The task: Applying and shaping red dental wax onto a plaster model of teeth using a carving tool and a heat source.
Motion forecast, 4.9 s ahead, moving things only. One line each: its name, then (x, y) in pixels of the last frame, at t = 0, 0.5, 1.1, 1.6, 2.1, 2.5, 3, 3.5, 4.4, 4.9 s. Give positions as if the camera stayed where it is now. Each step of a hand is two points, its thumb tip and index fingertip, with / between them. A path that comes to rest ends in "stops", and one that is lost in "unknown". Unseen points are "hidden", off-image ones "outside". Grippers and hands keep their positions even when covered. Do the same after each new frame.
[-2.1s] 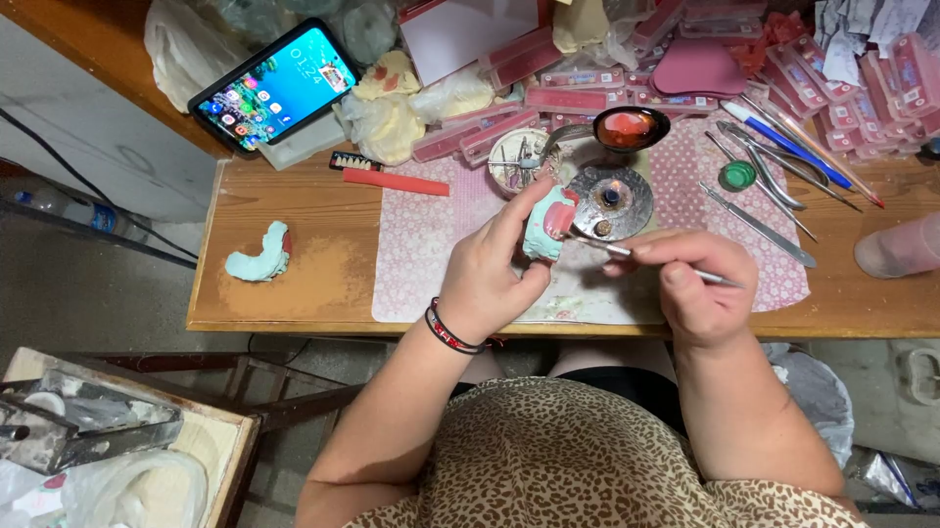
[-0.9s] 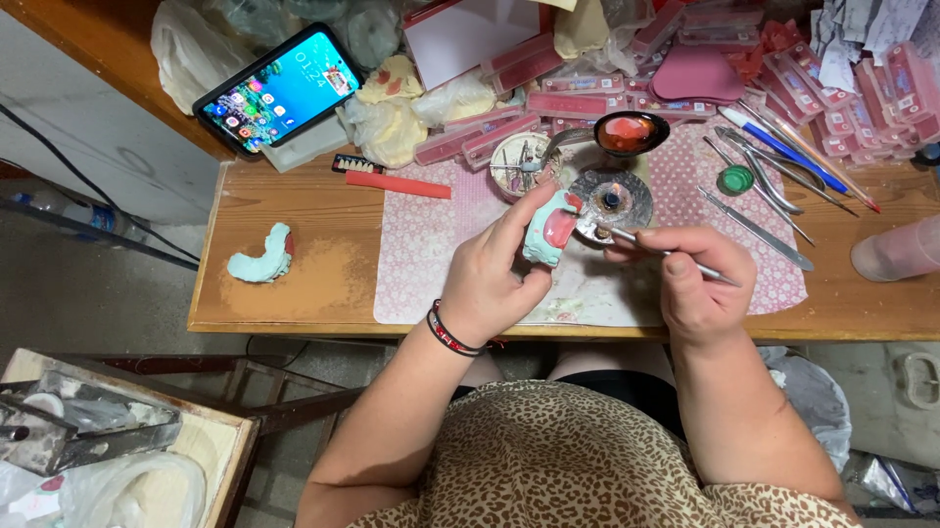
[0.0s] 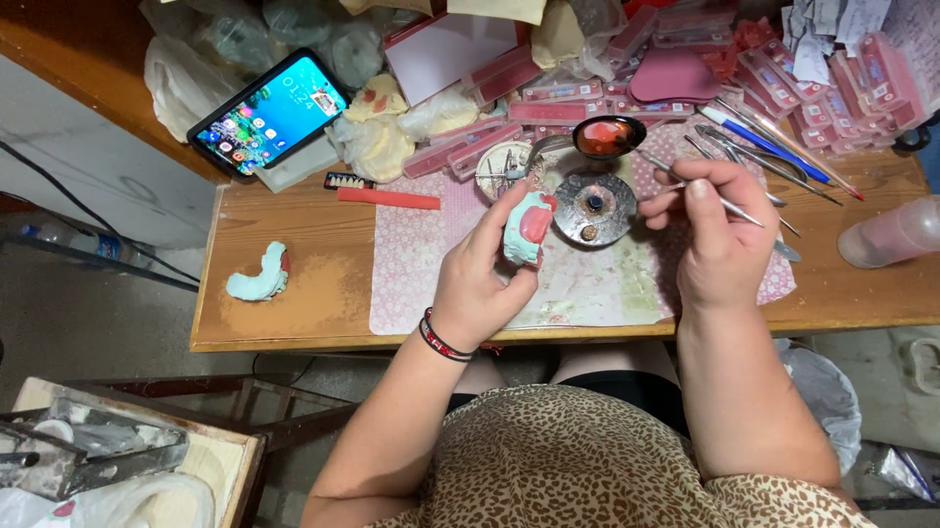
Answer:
metal wax carving tool: (690, 183) (701, 203) (685, 215) (712, 178) (697, 172) (652, 220) (634, 241) (633, 241) (636, 248) (666, 215)
red wax denture base: (538, 223) (515, 234) (524, 260) (514, 231) (526, 252) (533, 257) (532, 259) (530, 260) (531, 260) (521, 252)
left hand: (522, 270)/(520, 188) (538, 271)/(514, 185) (544, 271)/(524, 216) (536, 260)/(500, 170) (540, 267)/(523, 197) (532, 257)/(538, 200) (536, 258)/(537, 200) (531, 270)/(536, 200) (529, 275)/(537, 201) (529, 279)/(528, 200)
right hand: (694, 179)/(679, 170) (700, 207)/(694, 192) (677, 202)/(664, 200) (705, 165)/(694, 162) (704, 160)/(690, 160) (664, 217)/(648, 211) (640, 245)/(625, 238) (649, 244)/(630, 239) (650, 249)/(631, 243) (664, 202)/(652, 203)

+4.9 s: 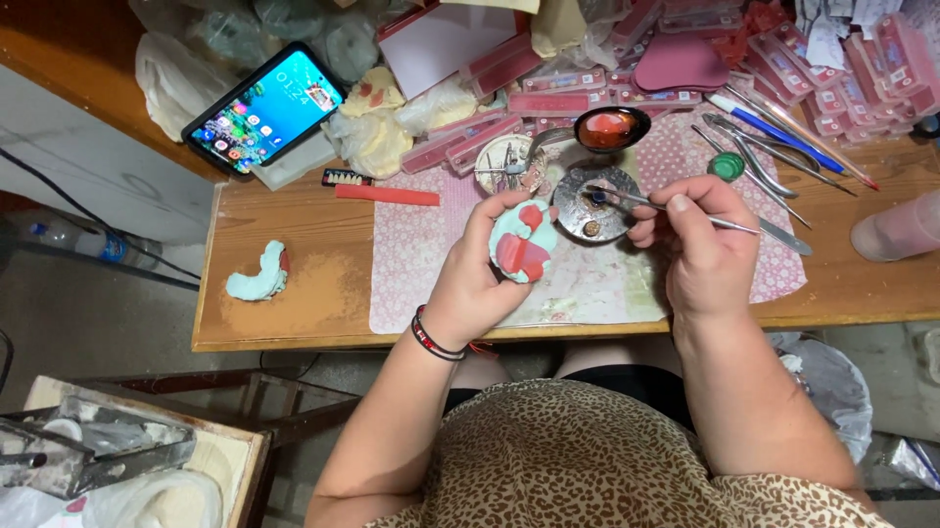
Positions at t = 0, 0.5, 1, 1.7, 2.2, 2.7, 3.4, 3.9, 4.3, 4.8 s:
metal wax carving tool: (673, 211) (677, 214) (645, 254) (639, 255) (640, 253) (641, 245) (641, 255) (643, 263) (644, 264) (634, 263)
right hand: (671, 198)/(658, 198) (677, 204)/(665, 202) (647, 255)/(624, 245) (639, 259)/(617, 249) (644, 255)/(621, 244) (648, 248)/(625, 238) (648, 256)/(623, 245) (643, 271)/(620, 259) (643, 271)/(622, 259) (629, 272)/(609, 259)

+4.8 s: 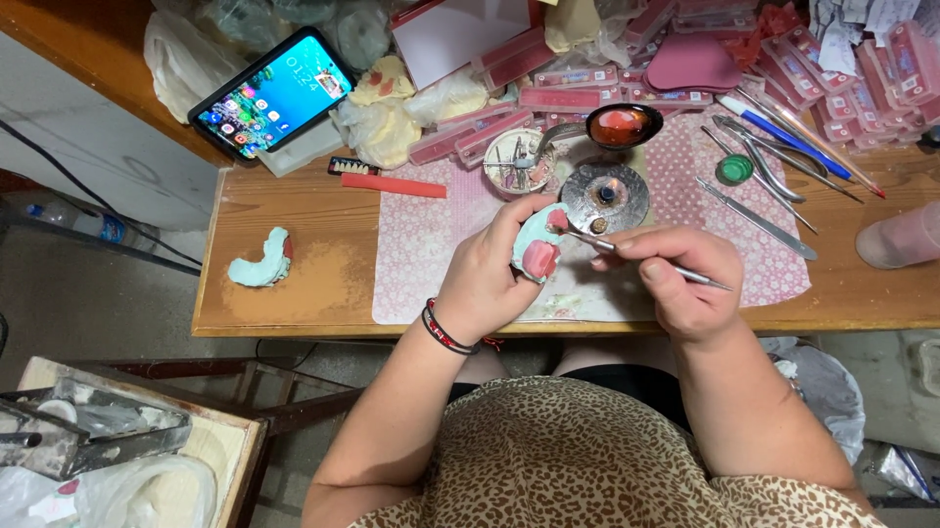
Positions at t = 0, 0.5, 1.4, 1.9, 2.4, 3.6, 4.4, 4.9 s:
light blue plaster dental model: (538, 241) (536, 240) (535, 235) (531, 221) (538, 214) (535, 227) (543, 228) (549, 239)
metal wax carving tool: (645, 260) (645, 256) (720, 175) (719, 178) (710, 220) (607, 226) (617, 215) (613, 229)
red wax denture base: (540, 257) (539, 256) (538, 251) (524, 230) (527, 227) (541, 216) (552, 226) (564, 241)
left hand: (543, 262)/(547, 199) (545, 263)/(548, 198) (545, 265)/(538, 191) (550, 263)/(528, 175) (542, 255)/(518, 160) (552, 266)/(526, 188) (561, 267)/(516, 189) (564, 267)/(536, 212)
right hand: (639, 268)/(619, 255) (646, 262)/(622, 252) (717, 166)/(708, 159) (714, 175)/(709, 165) (703, 230)/(675, 199) (560, 251)/(594, 257) (565, 257)/(607, 240) (554, 269)/(603, 258)

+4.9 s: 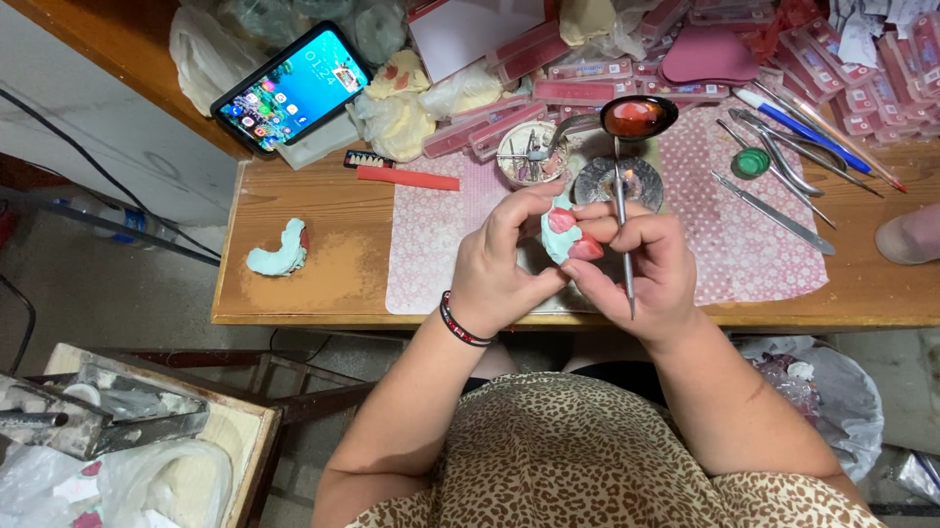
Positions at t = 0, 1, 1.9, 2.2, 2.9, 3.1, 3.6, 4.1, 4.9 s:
light blue plaster dental model: (560, 233) (491, 235) (542, 229) stops
metal wax carving tool: (623, 223) (657, 244) (693, 264) (694, 201) (708, 202) (704, 200) (700, 200) (651, 248) (641, 248)
red wax denture base: (574, 235) (602, 232) (561, 244) (554, 228) (570, 210) (570, 213) (570, 202) (565, 204) (566, 211)
left hand: (574, 261)/(546, 206) (490, 276)/(468, 210) (543, 279)/(547, 270) (549, 247)/(539, 245) (547, 217)/(546, 217) stops
right hand: (564, 262)/(613, 251) (588, 263)/(633, 278) (666, 259)/(650, 224) (684, 194)/(667, 182) (705, 194)/(692, 186) (706, 193)/(694, 187) (698, 192)/(689, 187) (643, 258)/(628, 243) (634, 254)/(617, 239)

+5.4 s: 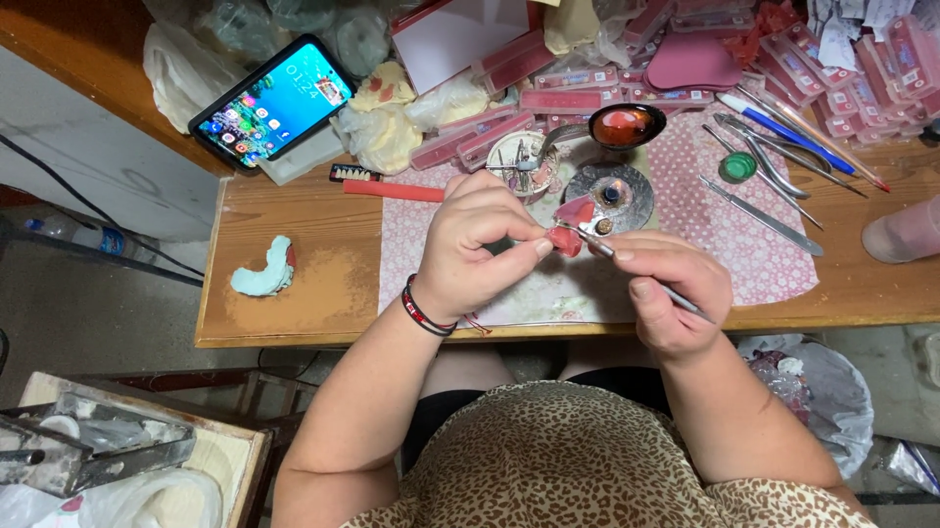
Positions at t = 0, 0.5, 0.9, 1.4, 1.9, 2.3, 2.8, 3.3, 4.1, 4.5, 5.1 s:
metal wax carving tool: (636, 271) (639, 275) (640, 276) (636, 277) (645, 219) (631, 221) (638, 223) (617, 239) (697, 206) (693, 207) (684, 203)
red wax denture base: (570, 226) (568, 206) (572, 215) (575, 221) (573, 242) (574, 249) (602, 238) (584, 227) (526, 206) (526, 199) (529, 199)
left hand: (552, 241)/(543, 245) (557, 237)/(554, 235) (550, 238)/(547, 235) (545, 236)/(543, 232) (540, 231)/(536, 235) (547, 237)/(542, 241) (597, 288)/(586, 235) (578, 256)/(572, 224) (530, 214)/(531, 200) (513, 201)/(521, 185) (516, 203)/(524, 188)
right hand: (629, 280)/(614, 261) (633, 283)/(614, 262) (633, 292)/(616, 267) (637, 298)/(620, 264) (616, 251)/(619, 225) (591, 268)/(620, 231) (608, 264)/(634, 234) (587, 279)/(609, 239) (713, 190)/(691, 191) (707, 195)/(690, 194) (704, 196)/(694, 195)

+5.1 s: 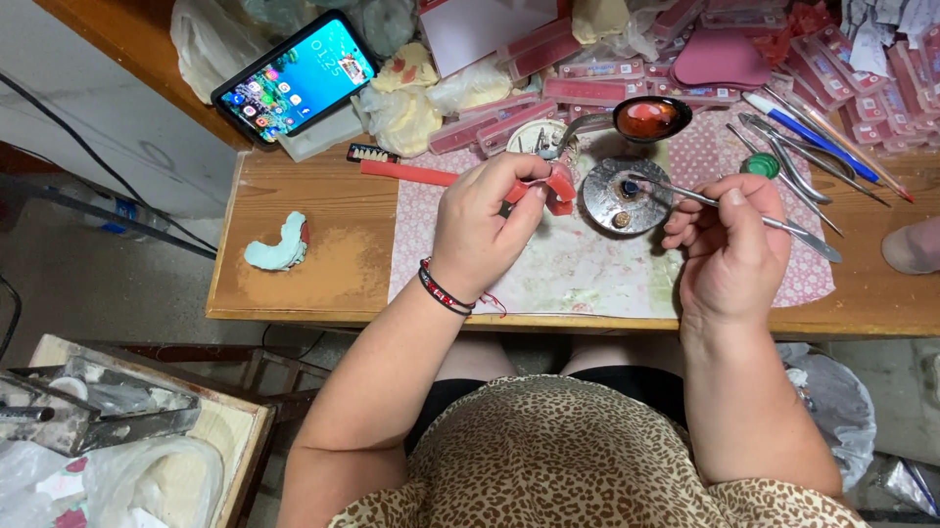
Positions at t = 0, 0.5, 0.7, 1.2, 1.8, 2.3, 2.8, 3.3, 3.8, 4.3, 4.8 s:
metal wax carving tool: (705, 201) (708, 204) (708, 204) (668, 244) (660, 248) (673, 245) (663, 250) (662, 250) (670, 246) (663, 255) (641, 254)
red wax denture base: (549, 186) (554, 188) (554, 188) (562, 200) (563, 201) (559, 199) (560, 198) (560, 198) (556, 196) (555, 194) (549, 193)
right hand: (726, 194)/(715, 193) (728, 197)/(716, 193) (727, 199)/(716, 194) (680, 244)/(652, 235) (669, 248)/(641, 237) (684, 245)/(658, 233) (672, 254)/(645, 242) (668, 253)/(643, 240) (681, 252)/(656, 239) (669, 257)/(645, 242) (644, 262)/(625, 244)

